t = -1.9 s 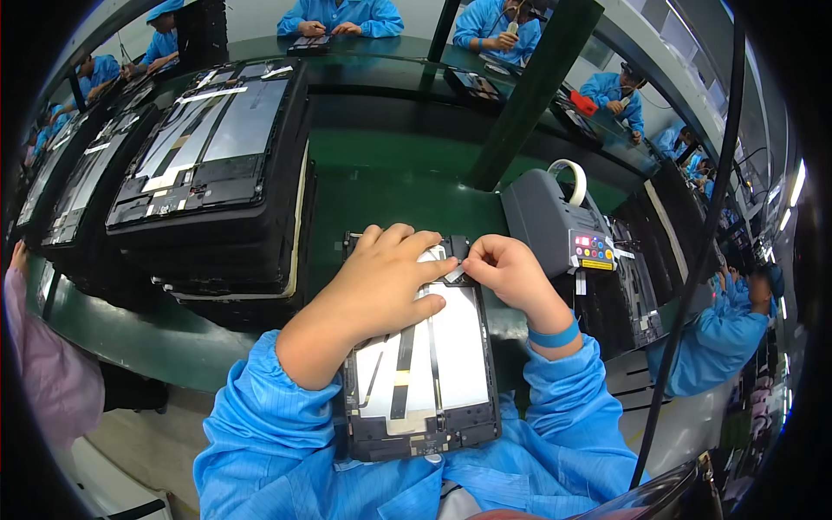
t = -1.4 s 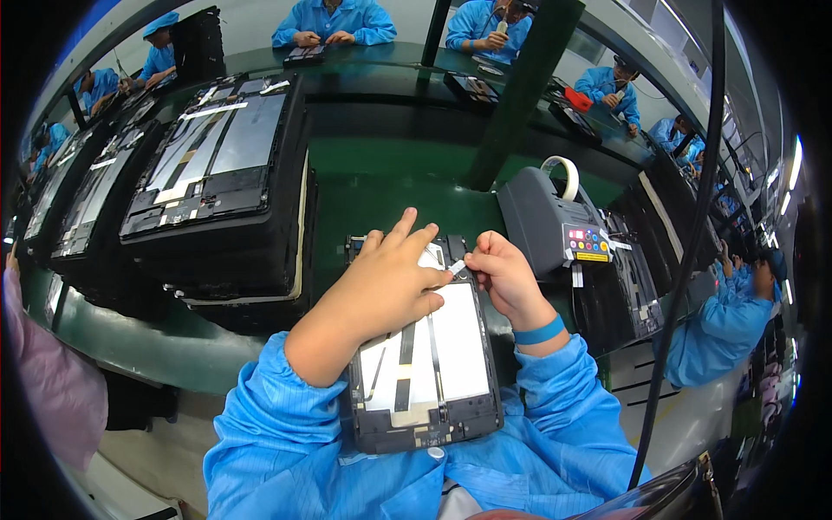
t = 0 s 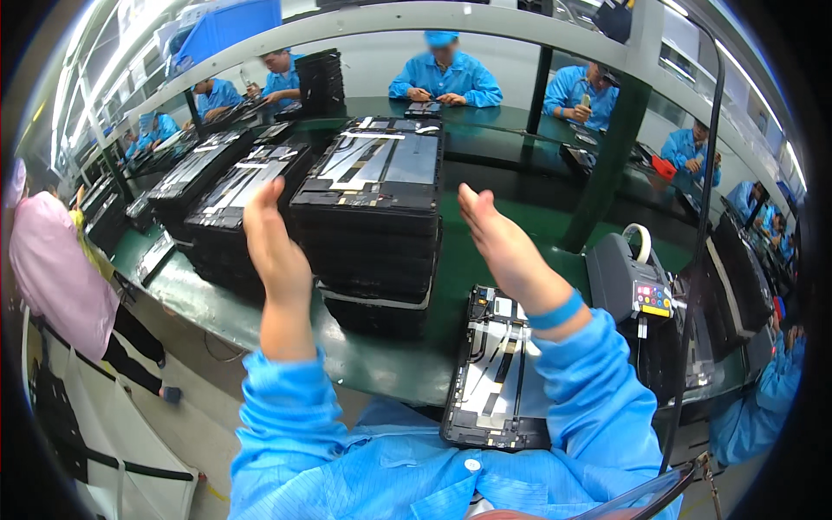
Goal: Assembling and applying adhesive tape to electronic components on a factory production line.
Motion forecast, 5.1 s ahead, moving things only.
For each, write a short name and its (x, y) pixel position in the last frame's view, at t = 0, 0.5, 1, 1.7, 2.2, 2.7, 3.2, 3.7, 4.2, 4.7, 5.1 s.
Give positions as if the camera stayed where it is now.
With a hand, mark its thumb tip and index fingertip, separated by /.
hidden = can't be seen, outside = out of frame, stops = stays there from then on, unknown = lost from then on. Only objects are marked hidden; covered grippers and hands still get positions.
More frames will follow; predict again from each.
open tablet assembly with black frame and silver back: (503, 368) (504, 367) (520, 370) stops
small translucent tape strip: hidden (635, 324) (620, 333) (536, 341) (475, 291) (492, 286) (491, 299) (494, 301) (490, 296) (492, 291) (499, 300)
small white tape strip: hidden (640, 325) (626, 332) (549, 352) (489, 281) (504, 272) hidden hidden hidden hidden (514, 265)
left hand: (262, 211)/(271, 183) (449, 360)/(449, 327) (469, 376)/(458, 327) (492, 359)/(497, 337) (478, 338)/(483, 323) (485, 334)/(490, 317) (481, 337)/(489, 319) (482, 340)/(491, 322) (485, 342)/(489, 321) (482, 339)/(494, 320) (480, 337)/(491, 321)
right hand: (481, 189)/(458, 192) (621, 357)/(624, 350) (621, 339)/(612, 352) (526, 355)/(531, 350) (497, 309)/(490, 289) (507, 310)/(506, 291) (499, 310)/(509, 307) (502, 316)/(513, 307) (500, 323)/(507, 307) (501, 311)/(502, 309) (503, 303)/(503, 287)

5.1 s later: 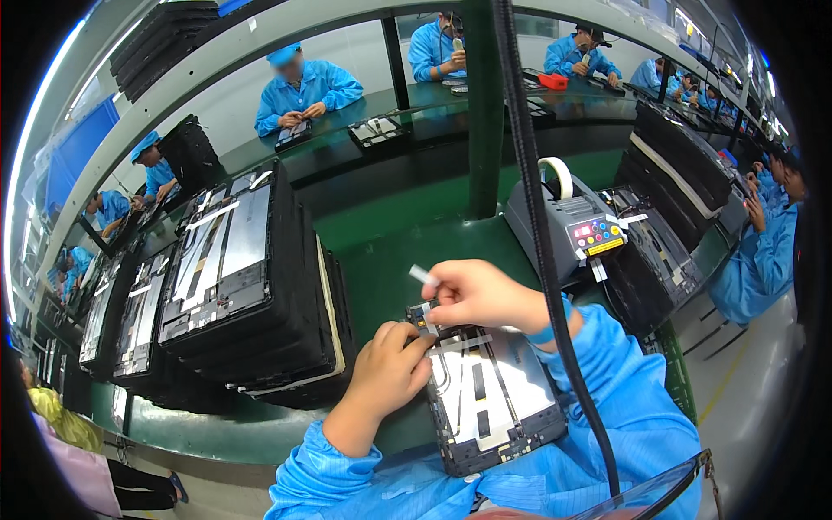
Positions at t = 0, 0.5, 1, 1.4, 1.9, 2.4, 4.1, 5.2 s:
small white tape strip: (424, 277) (628, 306) (490, 377) (502, 370) (558, 347) (537, 300) hidden (539, 308)
left hand: (426, 362)/(430, 340) (424, 357)/(429, 335) (426, 356)/(427, 344) (426, 356)/(429, 337) (426, 354)/(431, 335) (424, 358)/(429, 338) (427, 358)/(433, 335) (418, 347)/(421, 329)
right hand: (430, 323)/(425, 302) (699, 350)/(657, 369) (538, 389)/(501, 422) (539, 392)/(504, 411) (626, 391)/(562, 408) (601, 328)/(547, 358) unknown

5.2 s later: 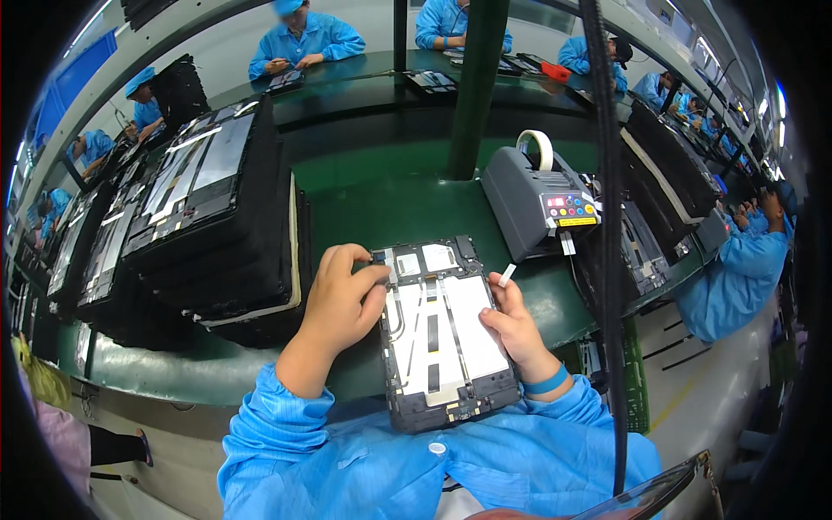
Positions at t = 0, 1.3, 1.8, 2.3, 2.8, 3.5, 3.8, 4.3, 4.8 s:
open tablet assembly with black frame and silver back: (442, 331) (422, 345) stops
small translucent tape strip: (391, 265) (369, 275) (371, 276) stops
small white tape strip: (507, 274) (489, 291) (495, 296) (491, 301) (493, 304) (381, 260) (348, 272) (345, 261) (347, 277)
left hand: (380, 292)/(385, 274) (370, 307)/(370, 273) (349, 301)/(361, 276) (364, 312)/(369, 278) (342, 332)/(349, 302) (358, 333)/(361, 314) (366, 338)/(367, 317) stops
right hand: (481, 313)/(487, 275) (461, 326)/(464, 293) (468, 331)/(470, 300) (472, 336)/(469, 302) (475, 340)/(471, 310) (399, 298)/(381, 274) (381, 298)/(357, 280) (370, 288)/(357, 274) (371, 298)/(363, 284)

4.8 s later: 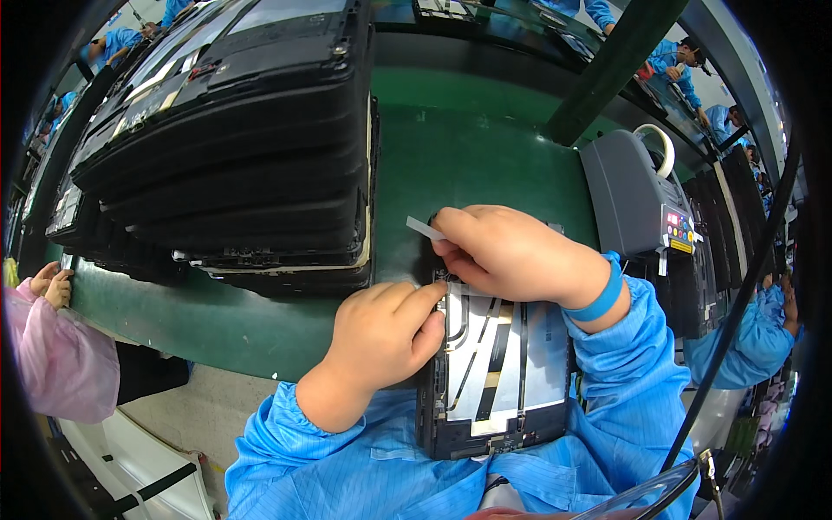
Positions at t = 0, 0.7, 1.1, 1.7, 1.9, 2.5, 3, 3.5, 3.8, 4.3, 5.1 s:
small white tape strip: (425, 230) (430, 209) (429, 210) (485, 208) (462, 216) (463, 205) (458, 204) (459, 198) (454, 198) (454, 189) hidden
left hand: (435, 316)/(442, 289) (434, 316)/(437, 279) (431, 315)/(441, 276) (432, 308)/(442, 265) (429, 306)/(440, 266) (433, 308)/(442, 262) (431, 307)/(450, 266) (435, 299)/(445, 263) (446, 302)/(444, 269) (460, 305)/(444, 269) (512, 355)/(506, 303)
right hand: (452, 265)/(448, 245) (452, 251)/(448, 231) (450, 255)/(445, 232) (489, 250)/(496, 241) (478, 251)/(482, 239) (478, 247)/(479, 231) (475, 241)/(476, 227) (468, 244)/(472, 225) (464, 249)/(468, 225) (457, 236)/(471, 216) (505, 351)/(508, 341)

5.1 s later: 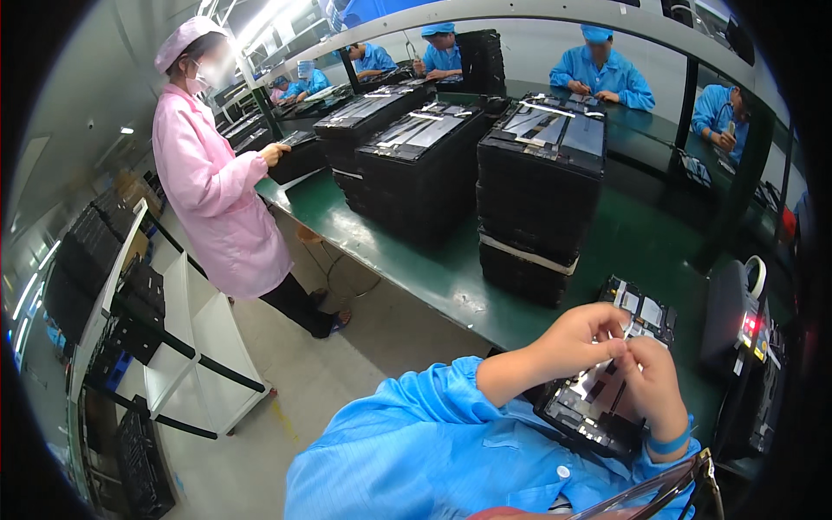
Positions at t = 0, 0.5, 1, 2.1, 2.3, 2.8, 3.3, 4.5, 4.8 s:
small white tape strip: hidden hidden hidden (676, 366) (666, 366) (676, 364) (669, 299) (671, 298) (650, 344)
left hand: (623, 349)/(629, 322) (635, 374)/(629, 369) (642, 373)/(640, 369) (600, 362)/(595, 305) (614, 363)/(632, 322) (636, 366)/(659, 343) (631, 354)/(648, 337) (628, 360)/(648, 337) (630, 351)/(645, 334)
right hand: (619, 356)/(621, 359) (634, 375)/(630, 388) (644, 381)/(646, 387) (646, 400)/(665, 371) (627, 400)/(655, 371) (643, 391)/(667, 370) (650, 336)/(666, 310) (653, 342)/(666, 310) (658, 340)/(660, 344)

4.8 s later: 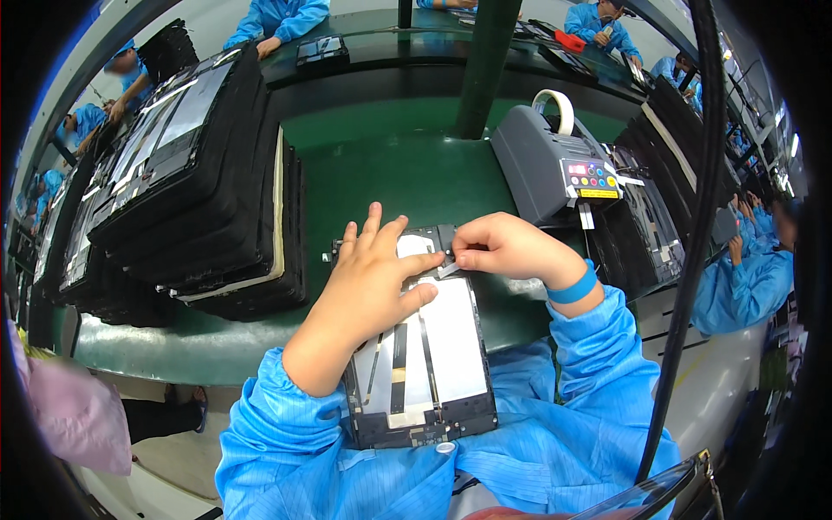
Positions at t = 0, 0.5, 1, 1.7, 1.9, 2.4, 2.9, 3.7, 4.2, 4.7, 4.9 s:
open tablet assembly with black frame and silver back: (415, 338) (415, 338) (415, 338) (370, 220) (150, 63) (150, 114) stops
open tablet assembly with black frame and silver back: hidden hidden hidden hidden (418, 292) (418, 292) (438, 285) (446, 290) stops
small translucent tape strip: hidden hidden (586, 219) (586, 219) (586, 219) (586, 219) (586, 219) (443, 343) (400, 270) (368, 214) (386, 205)
small white tape strip: hidden hidden (593, 220) (593, 220) (593, 220) (593, 220) (593, 220) (459, 334) (427, 211) (374, 195) (389, 184)
left hand: (428, 291)/(435, 258) (440, 266)/(436, 263) (362, 372)/(317, 310) (291, 422)/(235, 197) unknown
right hand: (455, 258)/(462, 259) (448, 266)/(468, 256) (494, 350)/(486, 298) (548, 325)/(526, 177) (253, 21)/outside (438, 166)/(420, 111) (592, 223)/(580, 231) (455, 346)/(453, 339) (431, 257)/(431, 245) (396, 234)/(387, 214) (407, 236)/(401, 213)

